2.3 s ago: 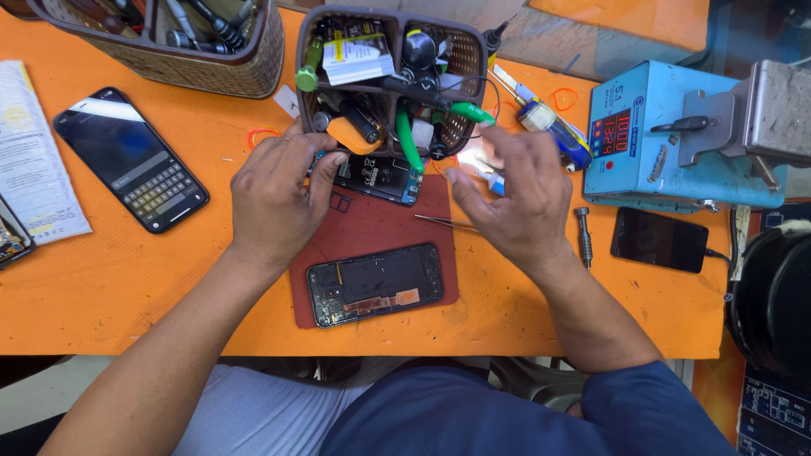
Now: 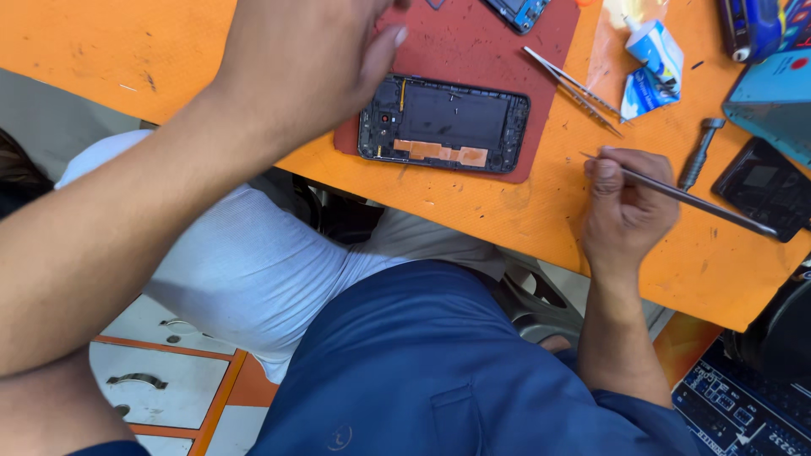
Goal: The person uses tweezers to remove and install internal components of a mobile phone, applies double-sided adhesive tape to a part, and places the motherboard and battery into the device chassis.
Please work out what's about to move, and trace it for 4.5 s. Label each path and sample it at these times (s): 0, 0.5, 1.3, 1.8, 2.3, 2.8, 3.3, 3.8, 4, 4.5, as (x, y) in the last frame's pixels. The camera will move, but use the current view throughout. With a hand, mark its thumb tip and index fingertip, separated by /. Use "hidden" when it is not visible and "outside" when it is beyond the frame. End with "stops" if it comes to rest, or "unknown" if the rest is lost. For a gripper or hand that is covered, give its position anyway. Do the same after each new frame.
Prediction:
long steel tweezers: (678, 194) (532, 107) (488, 97) (488, 97) (495, 112) (494, 114) (496, 112) (497, 114) (497, 113) (501, 108)
black phone housing with copper tape: (444, 124) (430, 104) (410, 101) (410, 100) (413, 101) stops
left hand: (383, 43)/(379, 24) (375, 91)/(373, 69) (360, 117)/(369, 59) (359, 117)/(370, 57) (386, 96)/(377, 69) (383, 72)/(392, 54) (384, 56)/(394, 57) stops
right hand: (597, 156)/(602, 149) (458, 94)/(468, 76) (425, 81)/(434, 68) (427, 84)/(436, 71) (433, 92)/(442, 77) stops

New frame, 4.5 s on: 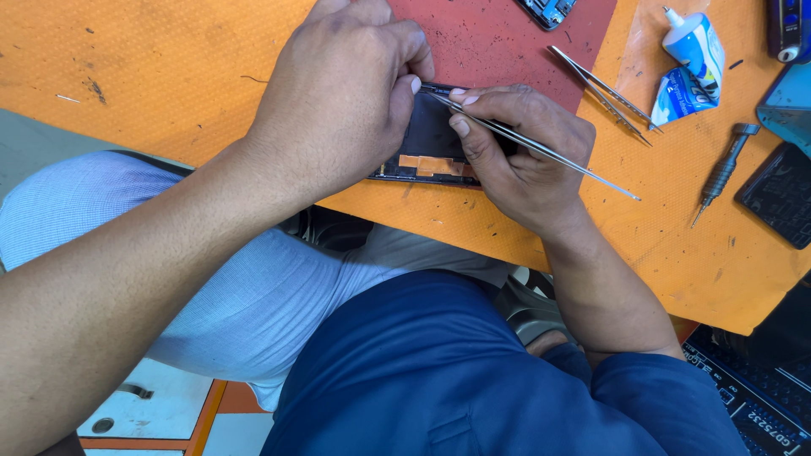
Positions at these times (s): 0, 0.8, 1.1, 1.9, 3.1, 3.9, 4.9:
long steel tweezers: (535, 146) (531, 146) (529, 144) (534, 144) (534, 142) (543, 146) (495, 69)
right hand: (454, 118)/(466, 104) (454, 118)/(467, 104) (454, 116)/(468, 103) (457, 116)/(468, 102) (453, 114)/(466, 101) (459, 118)/(474, 106) (506, 75)/(493, 66)

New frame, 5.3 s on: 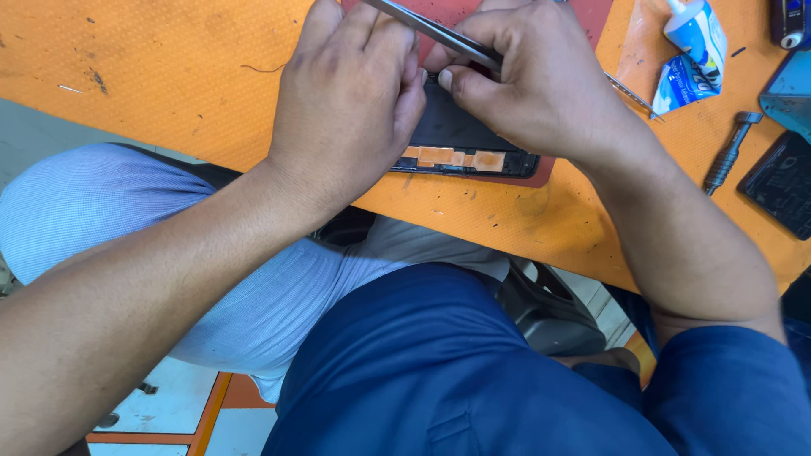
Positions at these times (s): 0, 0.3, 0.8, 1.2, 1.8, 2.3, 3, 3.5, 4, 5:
long steel tweezers: (437, 32) (445, 32) (435, 34) (468, 30) (464, 24) (451, 18) (441, 19) (442, 25) (438, 28) (650, 36)
black phone housing with copper tape: (450, 125) (453, 125) (447, 124) (455, 124) (439, 122) (435, 119) (430, 119) (429, 120) (427, 121) (450, 113)
left hand: (404, 78)/(392, 74) (404, 78)/(391, 73) (402, 73)/(391, 71) (389, 69)/(382, 76) (400, 57)/(398, 46) (395, 66)/(401, 48) (392, 73)/(405, 46) (399, 73)/(407, 53) (397, 79)/(404, 51) (406, 65)/(397, 51)
right hand: (455, 73)/(443, 62) (447, 73)/(432, 67) (444, 74)/(431, 62) (450, 80)/(446, 65) (444, 72)/(447, 66) (440, 76)/(441, 66) (441, 76)/(442, 71) (441, 76)/(451, 77) (441, 78)/(450, 77) (591, 52)/(583, 45)

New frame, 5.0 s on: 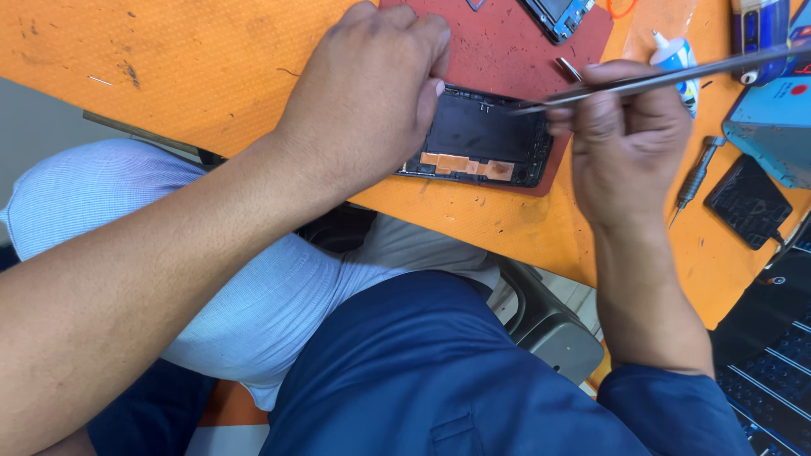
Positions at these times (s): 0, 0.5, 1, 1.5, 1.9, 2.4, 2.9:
long steel tweezers: (659, 80) (578, 102) (578, 102) (648, 83) (670, 66) (664, 66) (658, 62)
tiny thin phone component strip: hidden hidden hidden (497, 76) (529, 60) (527, 58) (515, 60)
left hand: (430, 84)/(423, 70) (433, 82)/(427, 74) (426, 80)/(427, 75) (416, 75)/(427, 73) (427, 75)/(427, 77) (408, 70)/(426, 75) (409, 67)/(430, 73)
right hand: (605, 88)/(595, 80) (513, 105)/(530, 91) (512, 104)/(526, 93) (584, 85)/(595, 79) (629, 65)/(630, 64) (620, 64)/(620, 63) (602, 62)/(606, 62)

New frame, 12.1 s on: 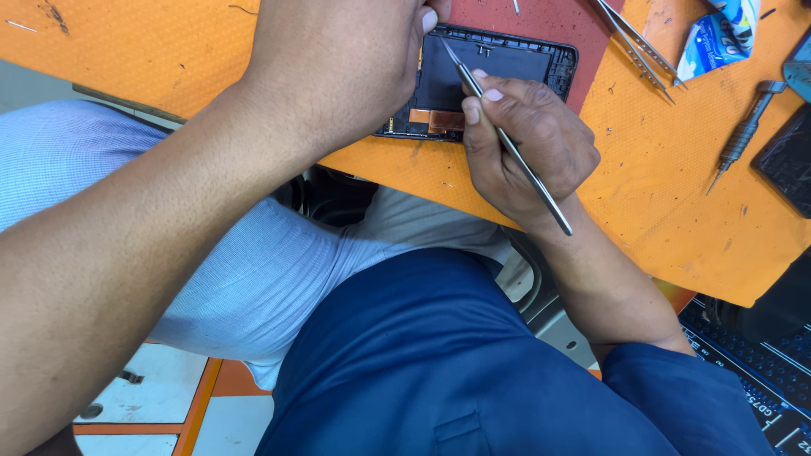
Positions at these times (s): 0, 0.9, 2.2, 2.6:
long steel tweezers: (508, 139) (630, 38) (608, 100) (608, 100)
black phone housing with copper tape: (471, 84) (422, 172) stops
left hand: (418, 10)/(420, 11) outside outside unknown
right hand: (467, 94)/(489, 96) (606, 93)/(649, 58) (359, 177)/(383, 143) outside

